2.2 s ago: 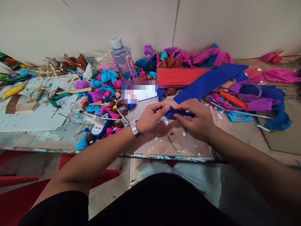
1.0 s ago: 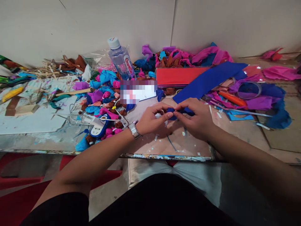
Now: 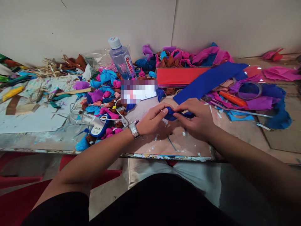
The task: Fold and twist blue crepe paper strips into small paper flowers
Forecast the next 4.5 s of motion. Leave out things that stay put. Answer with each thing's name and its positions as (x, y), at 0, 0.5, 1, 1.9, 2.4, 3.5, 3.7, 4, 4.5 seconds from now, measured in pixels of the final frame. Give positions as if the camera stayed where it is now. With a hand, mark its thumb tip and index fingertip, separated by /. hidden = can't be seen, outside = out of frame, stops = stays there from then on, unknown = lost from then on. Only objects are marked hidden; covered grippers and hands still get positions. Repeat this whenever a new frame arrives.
left hand: (172, 110)/(176, 112) (174, 115)/(179, 114) (172, 109)/(174, 108) (173, 116)/(178, 110) (174, 111)/(170, 109) (173, 111)/(171, 109) (171, 108)/(169, 107) (172, 110)/(170, 108) (173, 111)/(174, 110)
right hand: (173, 115)/(174, 112) (173, 117)/(171, 111) (173, 116)/(174, 109) (175, 113)/(173, 107) (176, 112)/(176, 106) (173, 117)/(173, 108) (174, 116)/(175, 111) (176, 113)/(176, 113) (175, 113)/(177, 113)

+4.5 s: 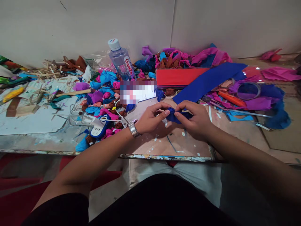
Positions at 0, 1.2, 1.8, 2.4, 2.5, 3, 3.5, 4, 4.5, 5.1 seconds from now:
right hand: (175, 114)/(176, 114) (175, 112)/(174, 106) (174, 115)/(175, 108) (175, 114)/(176, 114) (173, 114)/(174, 110) (177, 112)/(175, 106) (175, 112)/(174, 107) (172, 118)/(172, 107) (175, 115)/(176, 115) (172, 117)/(173, 114)

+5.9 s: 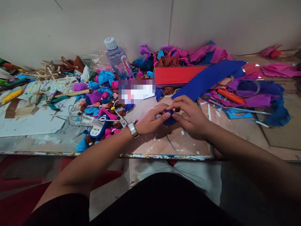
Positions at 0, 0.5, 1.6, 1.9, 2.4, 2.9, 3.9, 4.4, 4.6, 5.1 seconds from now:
small blue crepe paper flower: (169, 117) (176, 111) (174, 111) (175, 111) (172, 118) (170, 115) (171, 115) (170, 114) (170, 115) (169, 117)
left hand: (172, 115)/(175, 113) (170, 109)/(169, 114) (168, 107)/(167, 115) (169, 111)/(166, 116) (173, 114)/(170, 112) (169, 108)/(166, 107) (169, 111)/(170, 108) (170, 110)/(169, 108) (171, 112)/(171, 109) (170, 113)/(173, 113)
right hand: (173, 115)/(168, 110) (181, 107)/(179, 100) (178, 108)/(173, 102) (178, 108)/(172, 101) (171, 116)/(169, 108) (172, 115)/(175, 111) (173, 112)/(174, 113) (173, 114)/(173, 111) (172, 113)/(173, 113) (170, 115)/(170, 108)

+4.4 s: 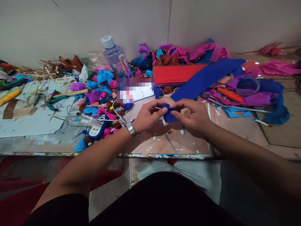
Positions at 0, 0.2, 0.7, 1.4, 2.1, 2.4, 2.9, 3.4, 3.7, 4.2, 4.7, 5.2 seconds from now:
small blue crepe paper flower: (169, 114) (169, 114) (168, 116) (170, 107) (170, 103) (171, 103) (170, 103) (168, 109) (167, 111) stops
left hand: (169, 109)/(168, 107) (170, 112)/(170, 108) (169, 112)/(172, 113) (168, 105)/(161, 111) (170, 109)/(163, 112) (170, 109)/(163, 112) (169, 108)/(162, 110) (171, 116)/(170, 113) (171, 116)/(170, 109) (172, 114)/(172, 112) (173, 116)/(170, 120) (175, 118)/(173, 122)
right hand: (172, 113)/(172, 110) (171, 112)/(173, 112) (169, 114)/(169, 107) (172, 108)/(175, 101) (175, 105)/(176, 100) (175, 103)/(177, 99) (174, 103)/(176, 99) (171, 109)/(170, 105) (169, 113)/(168, 108) (170, 113)/(168, 105) (171, 112)/(170, 105) (169, 114)/(169, 108)

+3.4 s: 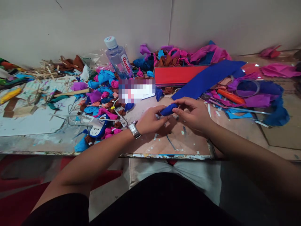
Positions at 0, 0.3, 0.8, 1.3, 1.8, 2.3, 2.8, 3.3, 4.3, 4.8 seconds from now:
left hand: (172, 117)/(171, 113) (172, 116)/(171, 110) (173, 115)/(173, 112) (174, 117)/(171, 120) (176, 119)/(174, 122) (177, 121)/(176, 123) (175, 126)/(176, 124) (175, 120)/(172, 127) (173, 115)/(172, 116) (171, 115)/(167, 119)
right hand: (172, 110)/(171, 105) (170, 113)/(169, 108) (171, 113)/(169, 105) (172, 112)/(171, 105) (170, 115)/(170, 108) (171, 114)/(171, 108) (173, 111)/(172, 106) (173, 112)/(173, 107) (170, 113)/(171, 112) (169, 113)/(171, 114)

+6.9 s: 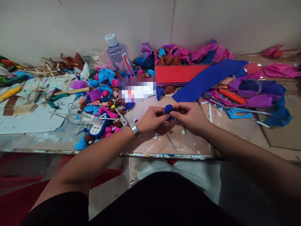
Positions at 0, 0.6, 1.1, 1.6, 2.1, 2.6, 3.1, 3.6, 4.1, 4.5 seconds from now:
small blue crepe paper flower: (169, 110) (169, 110) (168, 109) (168, 109) (169, 109) (170, 108) (172, 107) (175, 109) stops
left hand: (172, 115)/(170, 119) (171, 114)/(170, 116) (171, 112)/(170, 114) (171, 113)/(170, 114) (171, 115)/(171, 115) (173, 117)/(171, 116) (173, 116)/(168, 118) (174, 116)/(169, 112) (173, 115)/(169, 111) (171, 110)/(167, 107)

